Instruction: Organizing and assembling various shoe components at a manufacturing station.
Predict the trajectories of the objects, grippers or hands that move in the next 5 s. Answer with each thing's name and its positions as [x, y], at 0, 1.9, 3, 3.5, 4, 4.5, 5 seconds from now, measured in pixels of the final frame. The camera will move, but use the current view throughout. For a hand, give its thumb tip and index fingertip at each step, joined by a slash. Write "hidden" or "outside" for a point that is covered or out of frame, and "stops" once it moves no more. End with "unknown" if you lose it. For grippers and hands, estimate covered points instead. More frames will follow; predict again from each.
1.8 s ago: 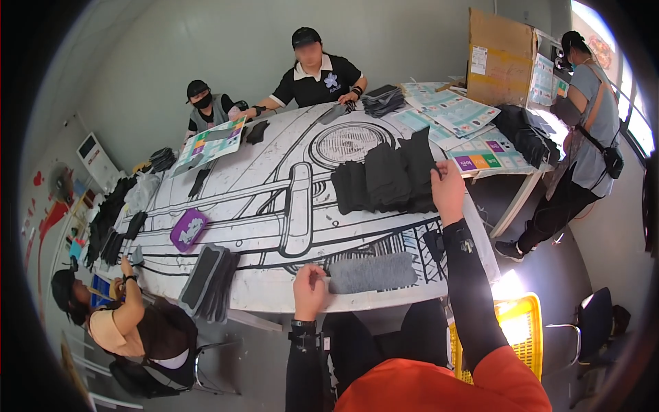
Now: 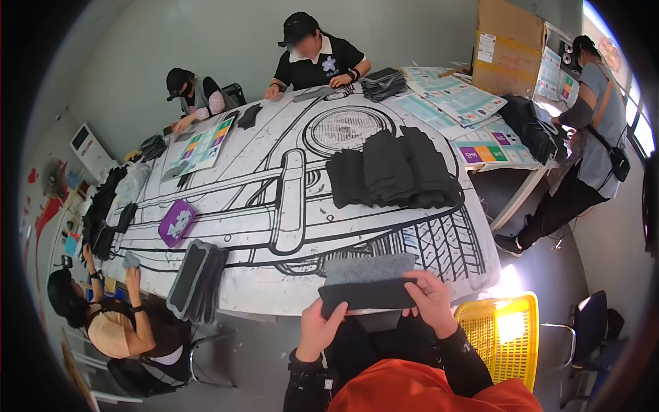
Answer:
black fabric piece: [369, 295] [371, 280] stops
left hand: [339, 302]/[342, 297] [338, 297]/[328, 297] stops

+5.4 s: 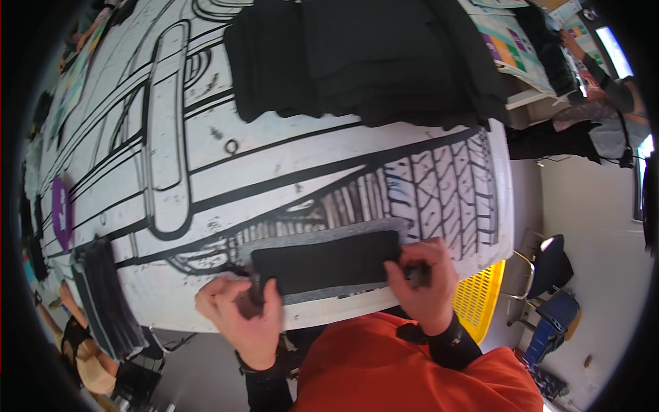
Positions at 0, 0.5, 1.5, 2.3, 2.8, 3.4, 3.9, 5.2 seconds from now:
left hand: [267, 284]/[244, 286] [268, 285]/[249, 284] [372, 277]/[376, 234] [378, 233]/[396, 214] [402, 272]/[421, 249] [372, 326]/[374, 300] [377, 296]/[388, 276] [381, 245]/[390, 236]
right hand: [391, 263]/[406, 247] [399, 263]/[413, 248] [410, 274]/[418, 253] [405, 267]/[411, 249] [469, 410]/[448, 351] [412, 411]/[427, 359] [427, 287]/[434, 270] [408, 251]/[409, 244]

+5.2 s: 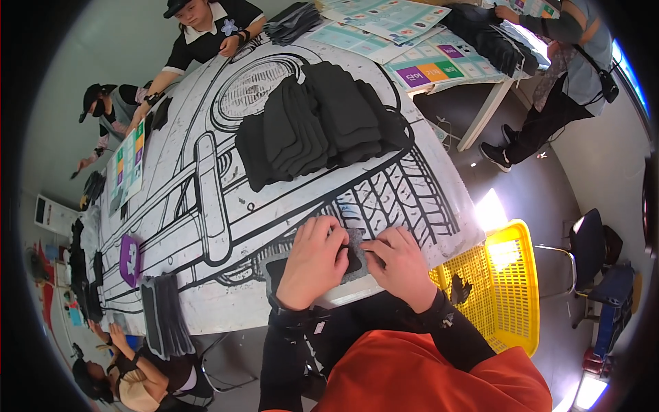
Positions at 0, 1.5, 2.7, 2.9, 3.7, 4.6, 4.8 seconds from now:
left hand: [342, 249]/[343, 240] [346, 241]/[344, 233] [339, 280]/[335, 270] [356, 270]/[348, 258] [361, 268]/[353, 262] [349, 268]/[347, 254] [350, 268]/[348, 254]
right hand: [372, 254]/[368, 247] [355, 280]/[347, 265] [376, 247]/[379, 241] [366, 244]/[373, 241] [364, 241]/[370, 240] [357, 229]/[363, 220] [362, 218]/[366, 211]

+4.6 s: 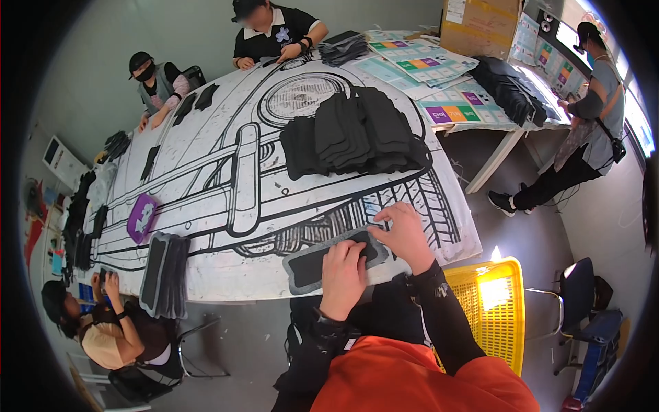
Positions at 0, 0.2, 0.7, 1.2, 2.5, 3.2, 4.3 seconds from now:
gray felt backing piece: [335, 260] [335, 260] [335, 260] [335, 260] [336, 269] [340, 274] [181, 249]
black fabric piece: [335, 260] [335, 260] [335, 260] [335, 260] [336, 269] [340, 274] [180, 248]
left hand: [362, 259]/[363, 245] [363, 259]/[364, 245] [361, 260]/[365, 248] [364, 259]/[363, 240] [321, 306]/[302, 284] [291, 294]/[309, 303] [163, 283]/[162, 283]
right hand: [374, 228]/[381, 221] [379, 220]/[383, 215] [371, 227]/[374, 224] [399, 206]/[400, 201] [353, 292]/[356, 262] [375, 250]/[388, 264] [433, 224]/[442, 238]

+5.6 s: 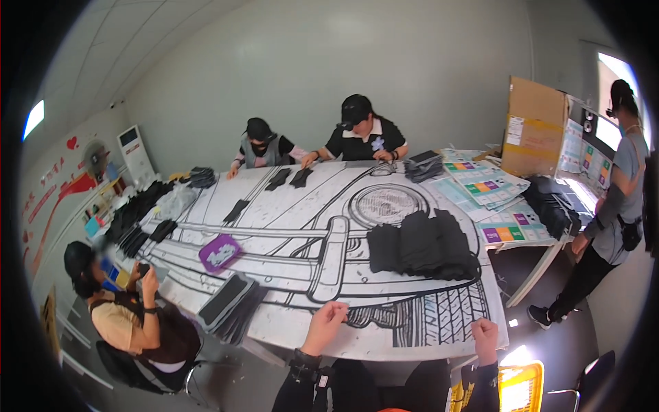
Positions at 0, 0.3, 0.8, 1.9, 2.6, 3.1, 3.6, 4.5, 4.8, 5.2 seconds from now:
left hand: [344, 309]/[345, 305] [345, 308]/[349, 310] [344, 316]/[347, 319] [346, 315]/[349, 317] [348, 316]/[350, 319] [350, 317]/[351, 319] [349, 316]/[351, 319] [349, 316]/[350, 319] stops
right hand: [475, 323]/[477, 333] [463, 327]/[466, 334] [453, 325]/[456, 332] [449, 327]/[454, 332] [449, 326]/[455, 332] [449, 326]/[455, 331] [449, 326]/[454, 330] stops

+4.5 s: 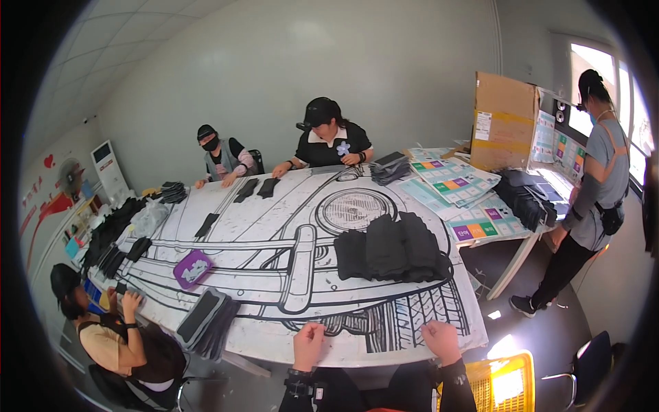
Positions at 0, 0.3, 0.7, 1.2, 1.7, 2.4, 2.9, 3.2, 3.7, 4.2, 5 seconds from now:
left hand: [321, 327]/[323, 329] [321, 327]/[323, 329] [316, 326]/[318, 329] [316, 325]/[317, 328] [315, 323]/[317, 330] [313, 323]/[314, 333] [316, 324]/[315, 333] [315, 324]/[315, 333] [314, 323]/[315, 333] [315, 324]/[316, 331] [313, 329]/[307, 328]

